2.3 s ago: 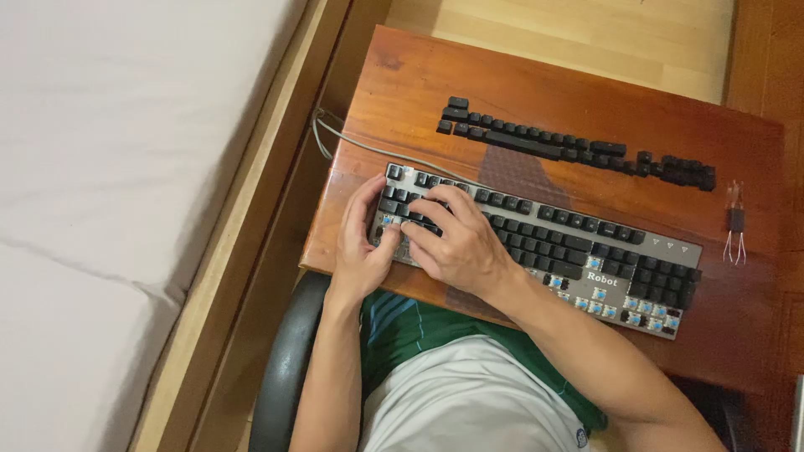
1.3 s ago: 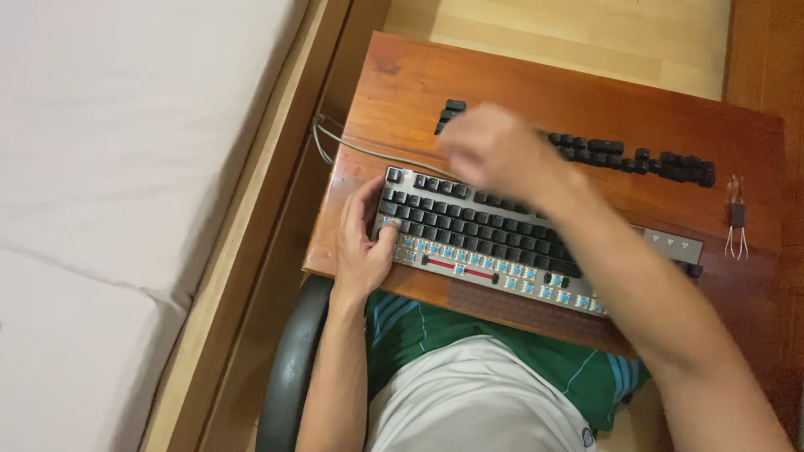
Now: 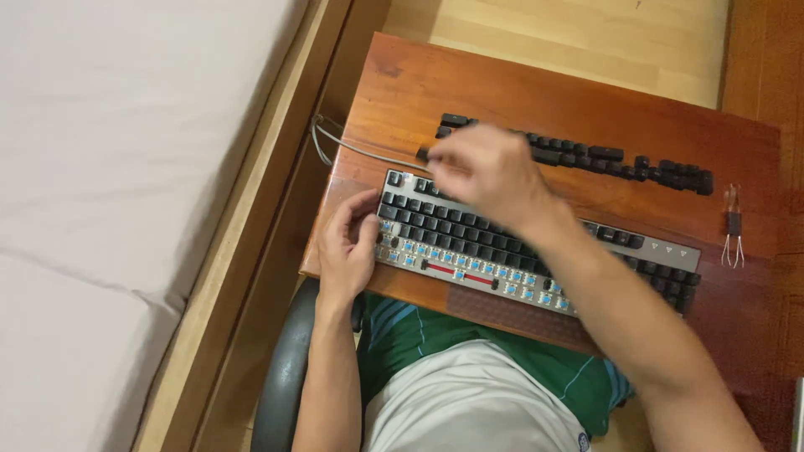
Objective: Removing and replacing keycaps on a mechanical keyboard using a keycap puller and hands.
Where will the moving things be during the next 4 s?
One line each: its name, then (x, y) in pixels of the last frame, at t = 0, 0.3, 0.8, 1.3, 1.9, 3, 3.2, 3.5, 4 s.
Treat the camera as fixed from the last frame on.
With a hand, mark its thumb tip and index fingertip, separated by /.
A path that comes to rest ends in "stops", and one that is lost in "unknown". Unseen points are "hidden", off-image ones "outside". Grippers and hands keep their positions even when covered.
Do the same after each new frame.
black Caps Lock keycap: (426, 154) hidden hidden hidden (386, 225) stops
wide black Shift keycap: (455, 121) (455, 121) (455, 121) (455, 121) (455, 121) (450, 119) (447, 117) (443, 108) (434, 126)
left hand: (376, 217)/(376, 191) (374, 217)/(375, 190) (379, 222)/(375, 191) (380, 221)/(370, 187) (392, 226)/(377, 189) (391, 224)/(377, 193) (390, 224)/(378, 194) (389, 225)/(377, 193) (368, 213)/(373, 190)
right hand: (429, 163)/(429, 160) (390, 224)/(393, 225) (387, 231)/(392, 231) (390, 233)/(392, 230) (409, 226)/(402, 217) (467, 115)/(456, 115) (461, 113)/(450, 113) (456, 108)/(441, 106) (434, 139)/(441, 131)

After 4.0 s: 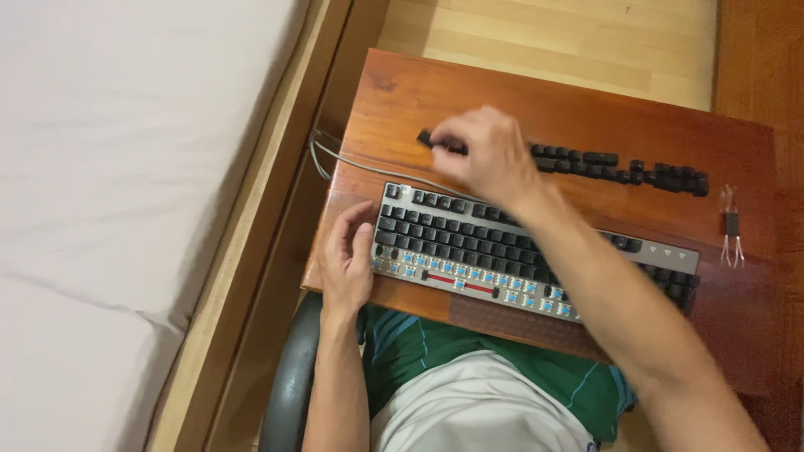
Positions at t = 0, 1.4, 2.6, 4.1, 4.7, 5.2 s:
wide black Shift keycap: (428, 138) (383, 250) hidden (384, 252) stops
left hand: (366, 225)/(370, 202) (373, 245)/(370, 242) (383, 244)/(373, 220) (399, 249)/(379, 213) (388, 241)/(377, 214) (388, 240)/(377, 213)
right hand: (428, 150)/(435, 143) (387, 263)/(394, 259) (403, 264)/(401, 261) (447, 129)/(452, 126) (398, 265)/(403, 262) (403, 268)/(407, 262)

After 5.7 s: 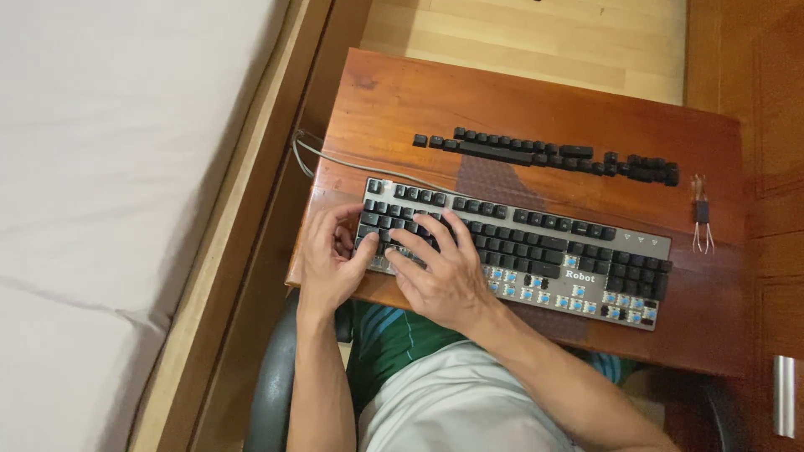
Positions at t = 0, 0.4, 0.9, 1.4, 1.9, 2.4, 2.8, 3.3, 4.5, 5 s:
small black keycap: (460, 132) (460, 132) (462, 135) (454, 125) (453, 121) (442, 241) (424, 257) (413, 256) hidden hidden
left hand: (374, 236)/(361, 206) (389, 252)/(366, 201) (393, 258)/(366, 201) (395, 257)/(367, 198) (399, 261)/(368, 200) (401, 255)/(367, 198) (400, 256)/(369, 199) (395, 255)/(368, 197) stops
right hand: (394, 263)/(389, 254) (414, 275)/(402, 264) (464, 136)/(467, 138) (457, 126)/(463, 127) (455, 124)/(460, 124) (431, 237)/(432, 234) (424, 264)/(427, 264) (416, 267)/(417, 264) (405, 264)/(407, 260) (403, 264)/(410, 260)

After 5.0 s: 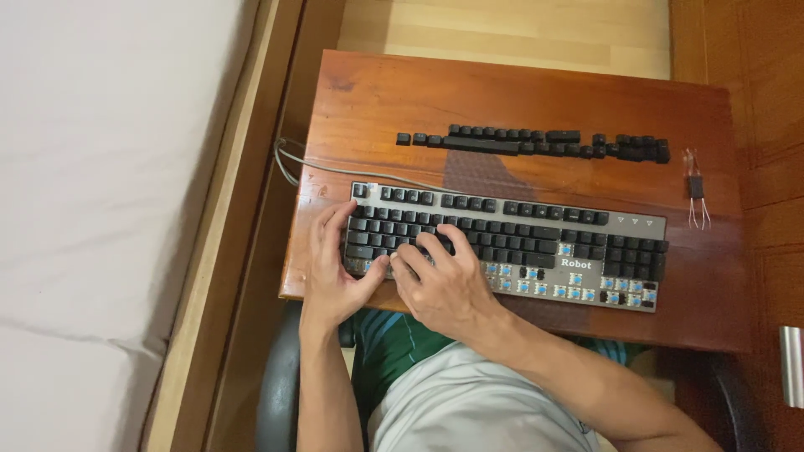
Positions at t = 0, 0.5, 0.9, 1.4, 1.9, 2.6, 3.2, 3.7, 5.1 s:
small black keycap: (455, 129) (455, 129) (455, 129) (452, 126) (456, 124) (406, 259) stops
small black keycap: (466, 131) (466, 131) (466, 131) (466, 131) (466, 131) (466, 131) (466, 131) hidden (435, 181)
left hand: (385, 257)/(355, 201) (392, 260)/(357, 201) (394, 257)/(358, 205) (395, 258)/(359, 205) (402, 250)/(365, 199) (396, 255)/(370, 203) (390, 247)/(367, 203) (478, 121)/(484, 105) (443, 182)/(453, 169)
right hand: (393, 267)/(400, 263) (427, 244)/(424, 234) (467, 129)/(466, 121) (451, 123)/(445, 124) (448, 127)/(453, 121) (403, 269)/(410, 264) (410, 267)/(411, 262) (424, 268)/(417, 261) (433, 277)/(425, 268)

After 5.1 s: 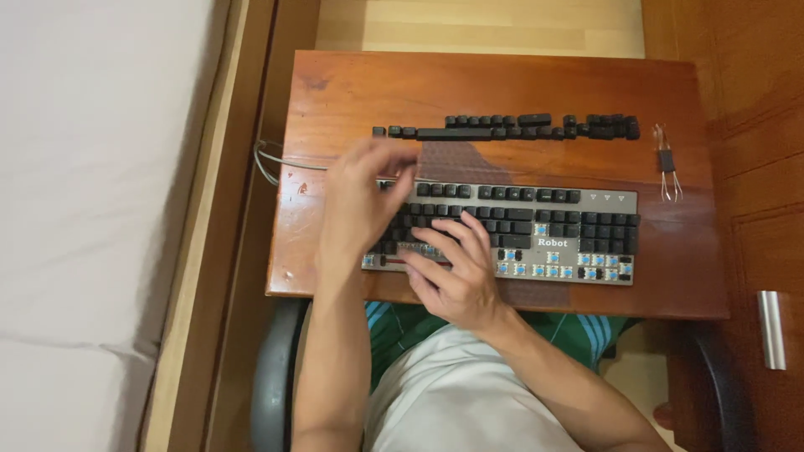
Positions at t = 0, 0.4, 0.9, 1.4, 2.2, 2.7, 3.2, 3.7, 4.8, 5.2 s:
small black keycap: (404, 169) (396, 260) (402, 252) (401, 250) hidden hidden (402, 248) stops
small black keycap: (451, 121) (451, 121) (451, 121) (451, 121) (451, 121) (451, 121) (451, 121) (446, 111) (415, 250) (412, 249)
left hand: (412, 170)/(420, 156) (402, 259)/(405, 256) (403, 257)/(404, 255) (402, 254)/(402, 252) (397, 250)/(388, 235) (400, 255)/(338, 188) (400, 255)/(333, 191) (398, 257)/(334, 192) (403, 261)/(336, 188) (404, 259)/(338, 187)
right hand: (409, 264)/(401, 256) (428, 265)/(419, 255) (420, 268)/(409, 255) (419, 268)/(408, 257) (412, 265)/(400, 248) (410, 262)/(406, 250) (462, 120)/(456, 117) (451, 105)/(445, 113) (413, 263)/(416, 260) (413, 261)/(414, 256)

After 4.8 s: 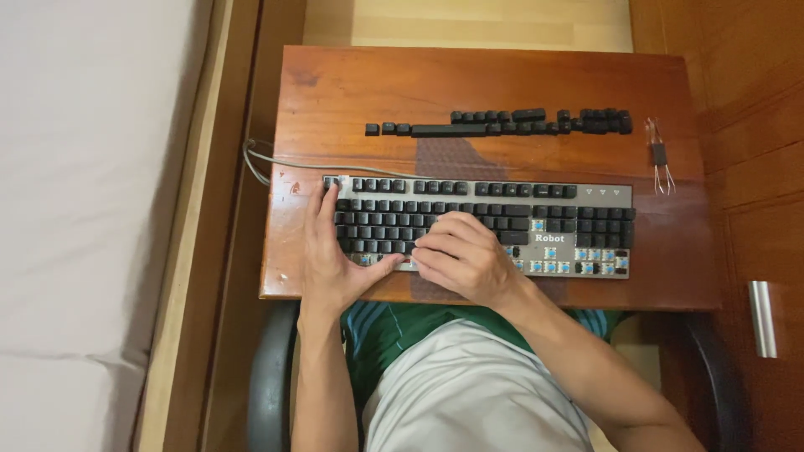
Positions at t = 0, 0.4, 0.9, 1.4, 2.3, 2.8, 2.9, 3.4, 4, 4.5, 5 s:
small black keycap: (456, 117) (456, 117) (456, 117) (456, 117) (451, 102) (414, 210) (414, 236) (425, 255) (423, 249) hidden hidden
left hand: (402, 259)/(332, 187) (403, 258)/(334, 186) (408, 261)/(382, 202) (447, 124)/(453, 115) (450, 101)/(451, 97) (422, 210)/(429, 200) (425, 235)/(432, 225) (430, 256)/(434, 253) (424, 253)/(427, 258) stops
right hand: (413, 262)/(416, 258) (413, 260)/(413, 255) (420, 260)/(413, 251) (425, 266)/(420, 250) (430, 263)/(428, 248) (438, 261)/(432, 247) (443, 260)/(439, 250) (453, 253)/(446, 245) (453, 253)/(445, 247) (451, 253)/(443, 247) (478, 121)/(474, 117)

